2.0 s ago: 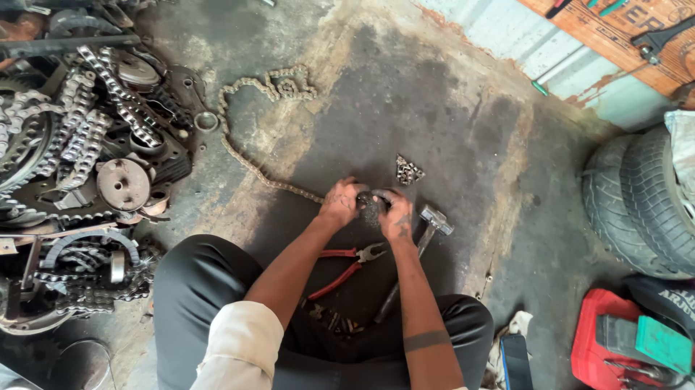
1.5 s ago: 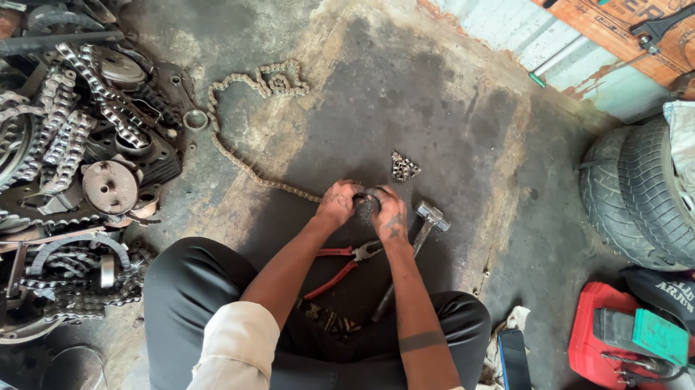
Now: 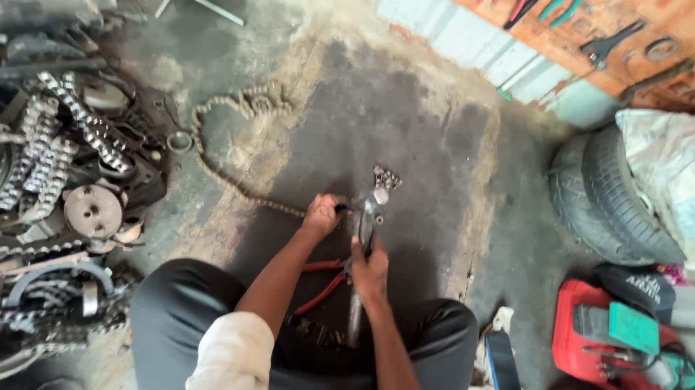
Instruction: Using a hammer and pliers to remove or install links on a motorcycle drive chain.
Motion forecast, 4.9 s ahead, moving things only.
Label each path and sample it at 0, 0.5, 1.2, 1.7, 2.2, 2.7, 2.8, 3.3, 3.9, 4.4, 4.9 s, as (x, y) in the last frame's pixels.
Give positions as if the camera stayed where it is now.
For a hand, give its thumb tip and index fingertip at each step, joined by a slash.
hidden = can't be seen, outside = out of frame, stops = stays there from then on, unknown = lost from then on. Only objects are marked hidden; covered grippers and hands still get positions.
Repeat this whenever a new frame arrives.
small steel sledge hammer: (363, 244) (366, 243) (362, 248) (364, 247) (379, 250) (411, 253) stops
right hand: (355, 238)/(367, 231) (358, 237)/(386, 216) (353, 243)/(374, 222) (356, 240)/(376, 221) (370, 239)/(397, 235) (394, 251)/(416, 232) (376, 234)/(389, 220) (352, 223)/(356, 209) (349, 226)/(362, 210) (360, 223)/(362, 202) (360, 228)/(371, 213)

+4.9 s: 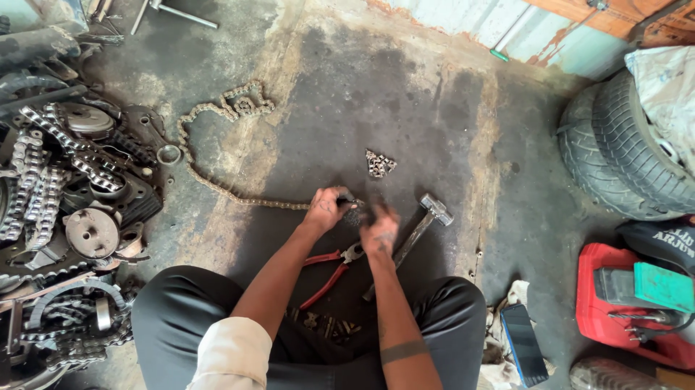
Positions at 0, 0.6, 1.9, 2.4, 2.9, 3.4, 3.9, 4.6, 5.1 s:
small steel sledge hammer: (413, 238) (419, 232) (372, 242) (377, 235) (378, 232) (367, 237) (368, 243) (407, 251) (411, 286)
long dusty drive chain: (202, 180) (204, 183) (212, 187) (209, 180) (207, 178) (210, 182) (207, 183) (208, 187) (254, 224)
left hand: (353, 206)/(350, 198) (355, 212)/(352, 204) (353, 216)/(354, 201) (354, 211)/(350, 199) (354, 207)/(352, 195) (356, 209)/(349, 193) (351, 212)/(344, 195) (350, 210)/(343, 200) (371, 249)/(355, 238)
right hand: (365, 217)/(375, 201) (424, 212)/(419, 215) (363, 237)/(380, 213) (366, 238)/(386, 214) (370, 227)/(390, 204) (358, 242)/(374, 216) (357, 233)/(375, 211) (396, 252)/(413, 261) (408, 263)/(414, 236)

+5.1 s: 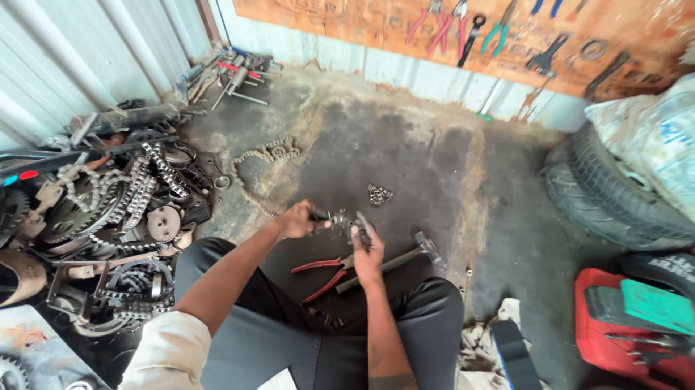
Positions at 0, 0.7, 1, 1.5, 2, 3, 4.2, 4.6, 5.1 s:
red-handled pliers: (331, 271) (331, 271) (331, 271) (331, 271) (331, 271) (331, 271) (328, 255) (334, 244) (319, 241)
long dusty drive chain: (245, 193) (258, 175) (257, 179) (255, 167) (256, 167) (260, 167) (249, 164) stops
left hand: (330, 225)/(321, 221) (352, 229)/(349, 222) (343, 248)/(339, 241) (321, 220)/(312, 210) (317, 219)/(315, 214) (319, 212)/(320, 207) (313, 205)/(316, 198) (308, 204)/(305, 198) (309, 200)/(313, 190)
right hand: (353, 229)/(360, 212) (357, 240)/(356, 229) (368, 229)/(368, 226) (345, 231)/(354, 228) (336, 227)/(342, 212) (316, 255)/(328, 252) (330, 243)/(327, 242) (324, 247)/(324, 245) (318, 241)/(309, 240)

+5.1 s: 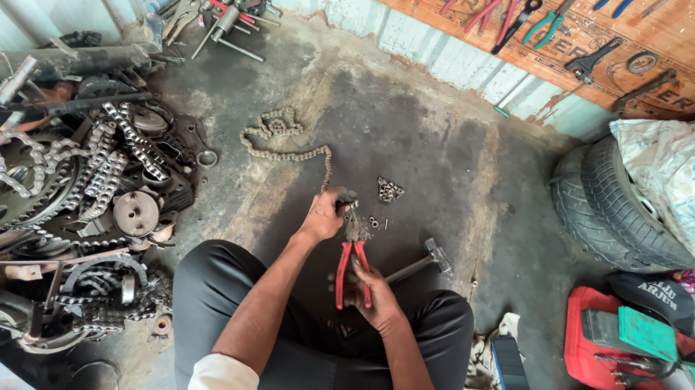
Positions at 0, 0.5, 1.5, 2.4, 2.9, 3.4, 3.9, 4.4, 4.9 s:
red-handled pliers: (353, 255) (356, 252) (356, 251) (355, 257) (357, 268) (356, 264) (357, 258) stops
left hand: (345, 206)/(349, 195) (350, 211)/(355, 200) (348, 190)/(349, 189) (354, 198)/(353, 195) (357, 206)/(352, 205) (363, 209)/(359, 208) (364, 203)/(358, 204) (363, 203)/(355, 210) (362, 204)/(356, 209)
right hand: (358, 262)/(345, 257) (357, 261)/(346, 255) (359, 269)/(348, 253) (363, 269)/(344, 252) (367, 280)/(350, 272) (362, 283)/(343, 266) (363, 277)/(350, 272) (360, 279)/(349, 274) (358, 277)/(344, 275)

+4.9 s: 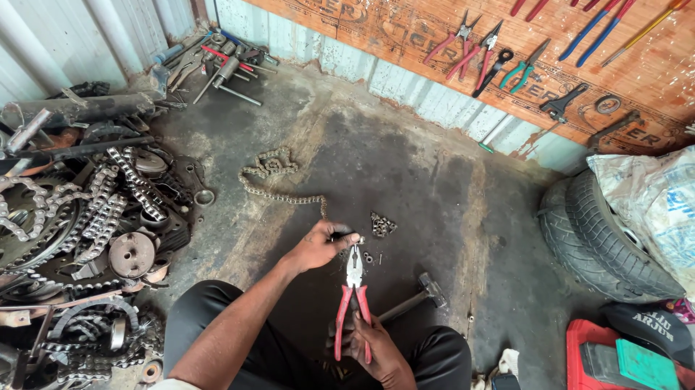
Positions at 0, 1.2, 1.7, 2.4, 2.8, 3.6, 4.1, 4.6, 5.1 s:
red-handled pliers: (354, 294) (352, 289) (358, 282) (374, 277) (374, 276) (361, 286) (361, 284) (368, 282) (366, 280)
right hand: (357, 314)/(342, 312) (347, 310)/(344, 309) (354, 304)/(370, 276) (371, 304)/(403, 274) (371, 305)/(403, 275) (349, 306)/(348, 308) (353, 304)/(351, 296) (363, 298)/(356, 291) (357, 300)/(360, 285)

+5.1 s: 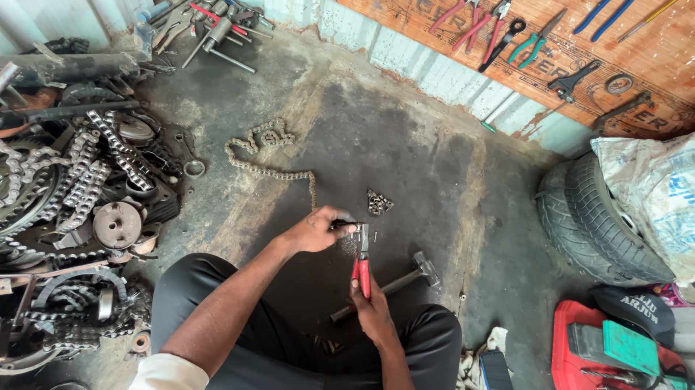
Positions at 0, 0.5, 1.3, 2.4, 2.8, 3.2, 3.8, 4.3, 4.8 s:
red-handled pliers: (363, 262) (368, 259) (396, 271) (370, 263) (372, 262) (377, 271) (378, 266) (367, 266) (391, 258)
right hand: (353, 282)/(356, 267) (360, 279)/(383, 253) (382, 280)/(388, 263) (373, 269)/(361, 276) (374, 270)/(368, 268) (370, 283)/(375, 265) (385, 265)/(378, 265) (357, 280)/(382, 256) (385, 277)/(401, 257)

